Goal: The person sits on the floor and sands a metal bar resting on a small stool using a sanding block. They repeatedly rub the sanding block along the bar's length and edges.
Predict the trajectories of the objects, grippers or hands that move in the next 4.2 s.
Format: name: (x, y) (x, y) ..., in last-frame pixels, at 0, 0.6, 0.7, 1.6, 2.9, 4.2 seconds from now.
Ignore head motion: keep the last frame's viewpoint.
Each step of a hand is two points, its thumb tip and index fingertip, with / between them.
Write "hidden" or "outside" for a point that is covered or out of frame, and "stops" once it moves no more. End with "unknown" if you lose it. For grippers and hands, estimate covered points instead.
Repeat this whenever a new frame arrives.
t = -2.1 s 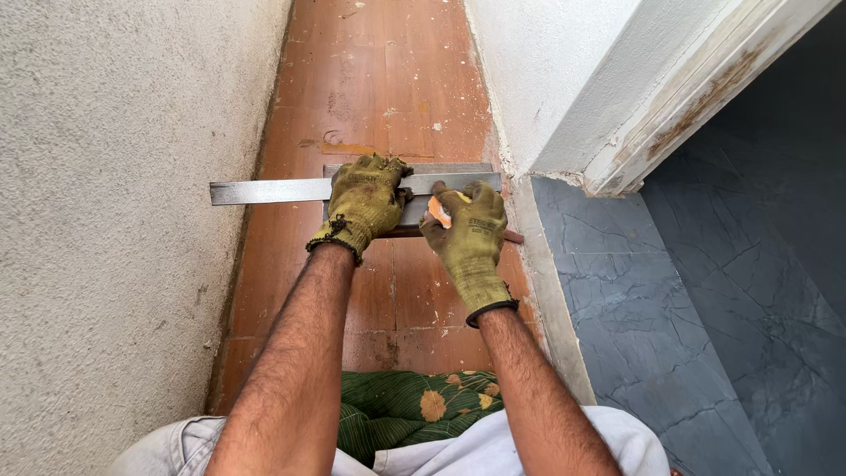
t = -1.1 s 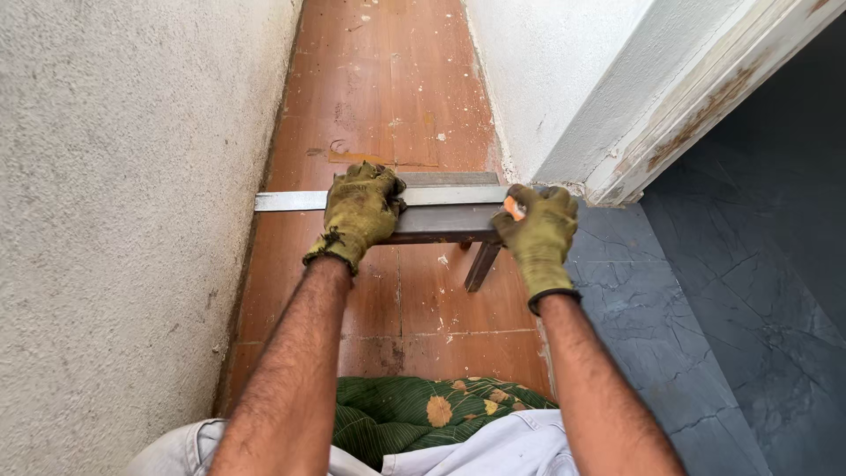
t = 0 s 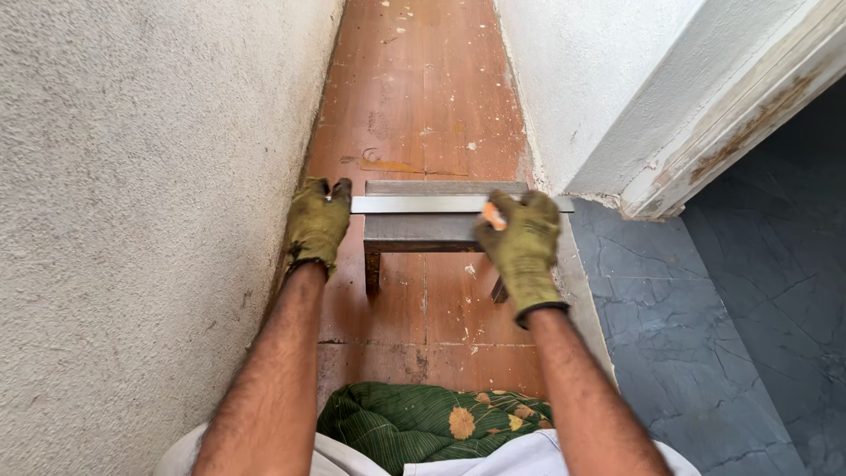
long flat metal bar: (439, 204) (478, 206) (482, 206) (482, 204) (497, 210) (494, 205)
orange sanding block: (494, 216) (485, 216) (419, 217) (527, 215) (385, 221) (423, 222)
left hand: (348, 181)/(326, 184) (391, 184)/(338, 179) (394, 185)/(344, 180) (354, 179)/(359, 185) (382, 205)/(382, 191) (364, 185)/(371, 193)
right hand: (480, 228)/(491, 200) (468, 226)/(481, 196) (413, 236)/(422, 203) (510, 231)/(520, 199) (386, 243)/(375, 206) (419, 242)/(412, 213)

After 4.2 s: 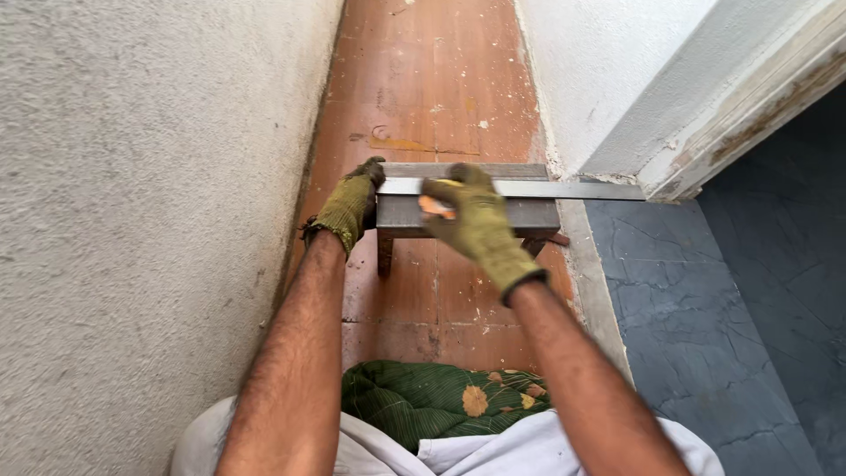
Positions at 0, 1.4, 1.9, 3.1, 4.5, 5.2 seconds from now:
long flat metal bar: (510, 189) (510, 194) (517, 191) (512, 182) (490, 186) (474, 186)
orange sanding block: (439, 205) (492, 202) (458, 189) (398, 174) (518, 186) (496, 189)
left hand: (379, 167)/(385, 176) (401, 202)/(374, 181) (398, 192)/(391, 177) (387, 190)/(387, 173) (376, 184)/(365, 172) (454, 197)/(441, 171)
right hand: (434, 225)/(428, 195) (480, 213)/(479, 181) (449, 202)/(448, 166) (383, 199)/(395, 167) (506, 195)/(516, 164) (482, 204)/(489, 170)

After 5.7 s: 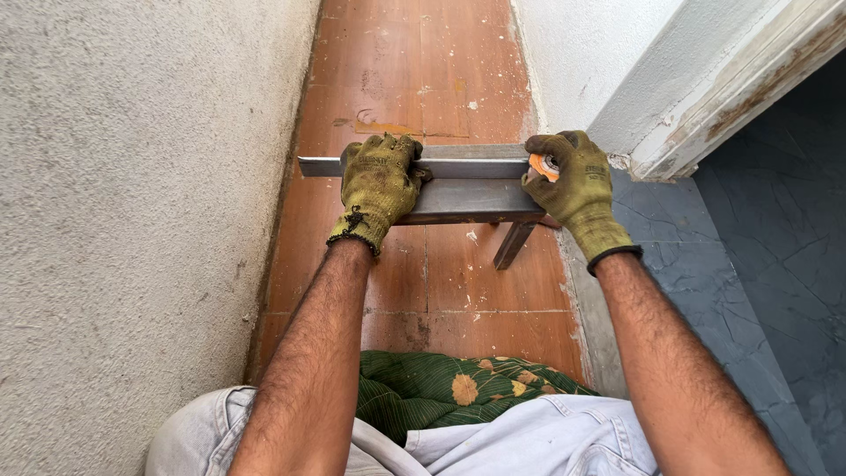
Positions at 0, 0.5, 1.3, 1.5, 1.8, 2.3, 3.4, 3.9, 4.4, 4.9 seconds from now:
long flat metal bar: (442, 168) (422, 167) (389, 159) (390, 167) (395, 165) (393, 167) (396, 170) stops
orange sanding block: (545, 167) (534, 166) (525, 158) (526, 164) (422, 170) (513, 167) (440, 177) (440, 180) (452, 167) (444, 176)
left hand: (423, 171)/(412, 155) (422, 175)/(407, 161) (426, 177)/(403, 165) (425, 175)/(402, 165) (412, 176)/(403, 160) (422, 174)/(403, 167) (412, 172)/(398, 166) (414, 173)/(404, 165) stops
right hand: (523, 175)/(526, 144) (513, 173)/(516, 152) (509, 172)/(515, 152) (514, 175)/(520, 151) (417, 186)/(418, 159) (494, 180)/(499, 152) (427, 183)/(431, 159) (437, 190)/(433, 157) (444, 171)/(445, 157) (435, 170)/(437, 162)

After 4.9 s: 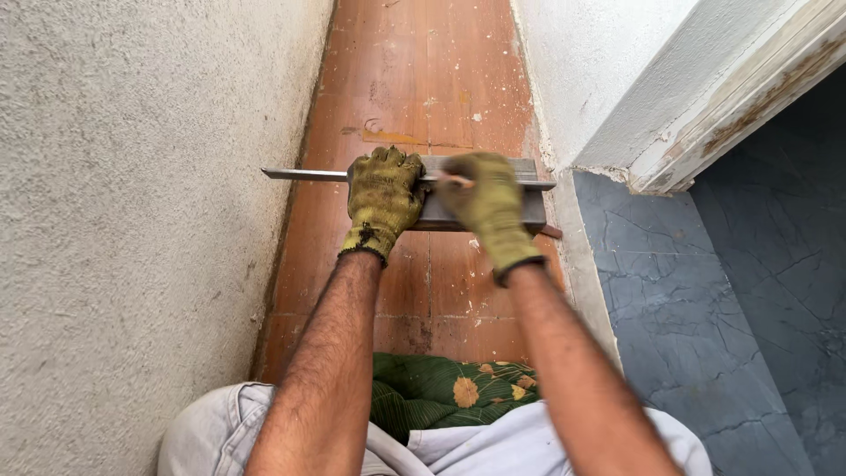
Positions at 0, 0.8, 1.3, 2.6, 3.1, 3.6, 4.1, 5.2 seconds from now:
long flat metal bar: (410, 178) (403, 171) (405, 174) (395, 168) stops
orange sanding block: (455, 181) (513, 189) (545, 181) (550, 179) (557, 175) (538, 187) (541, 180) (526, 182)
right hand: (446, 175)/(449, 167) (509, 188)/(515, 166) (524, 180)/(535, 157) (539, 182)/(544, 165) (538, 191)/(540, 167) (532, 181)/(534, 162) (531, 186)/(533, 160) (509, 193)/(531, 155)

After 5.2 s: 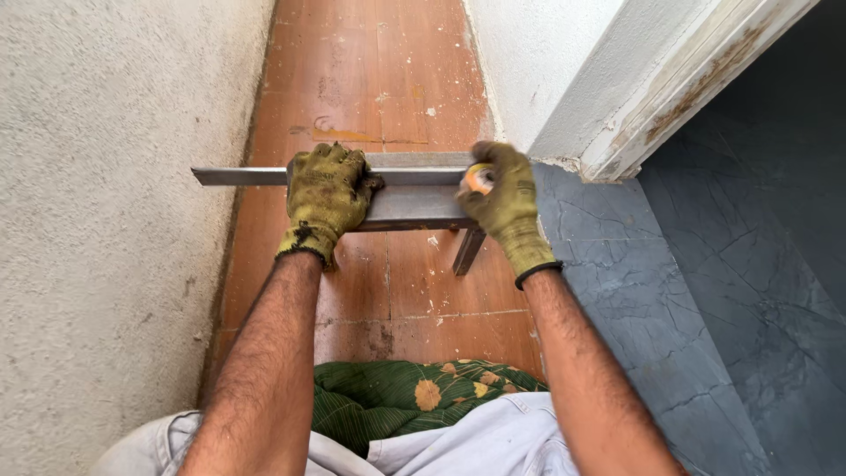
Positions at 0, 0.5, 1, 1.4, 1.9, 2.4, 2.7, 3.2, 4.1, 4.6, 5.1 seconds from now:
long flat metal bar: (344, 176) (349, 184) (345, 176) (363, 177) (364, 182) (391, 179) (395, 182) (399, 179) (430, 182) stops
orange sanding block: (478, 178) (481, 193) (471, 180) (439, 191) (431, 190) (442, 183) (466, 180) (471, 183) (428, 189) (408, 186) (445, 173)
left hand: (380, 184)/(361, 173) (382, 186)/(361, 177) (383, 184)/(363, 176) (389, 184)/(369, 176) (389, 187)/(372, 180) (416, 183)/(401, 172) (420, 184)/(402, 177) (385, 186)/(365, 170) (404, 185)/(392, 166) (377, 181)/(360, 169) (378, 184)/(361, 174)
right hand: (462, 191)/(480, 151) (470, 188)/(480, 154) (451, 196)/(466, 164) (434, 189)/(436, 166) (423, 197)/(429, 169) (431, 199)/(432, 168) (449, 187)/(455, 164) (462, 192)/(466, 163) (423, 201)/(425, 171) (400, 198)/(405, 171) (431, 184)/(439, 161)

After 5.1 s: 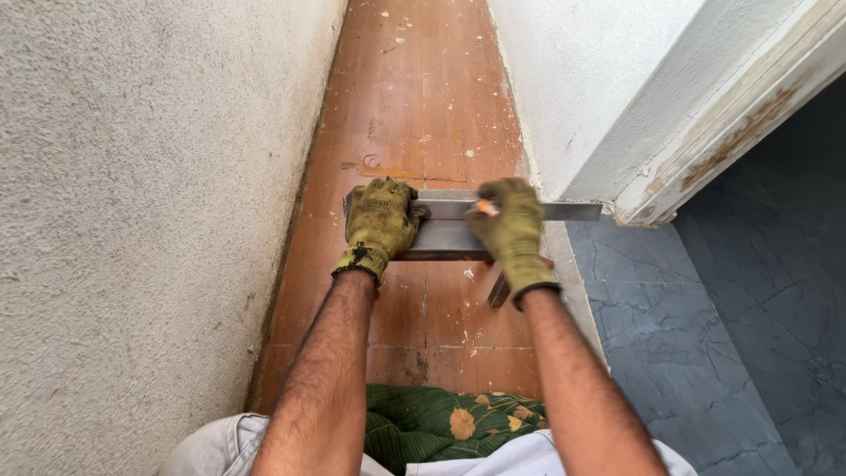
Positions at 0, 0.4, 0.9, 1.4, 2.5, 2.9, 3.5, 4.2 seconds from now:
orange sanding block: (486, 208) (527, 210) (449, 212) (431, 210) (576, 209) (489, 207) (465, 211) (473, 215)
right hand: (472, 217)/(481, 197) (517, 218)/(523, 193) (443, 226)/(443, 203) (429, 218)/(433, 203) (559, 216)/(567, 195) (479, 223)/(481, 197) (458, 223)/(459, 199) (469, 222)/(466, 202)

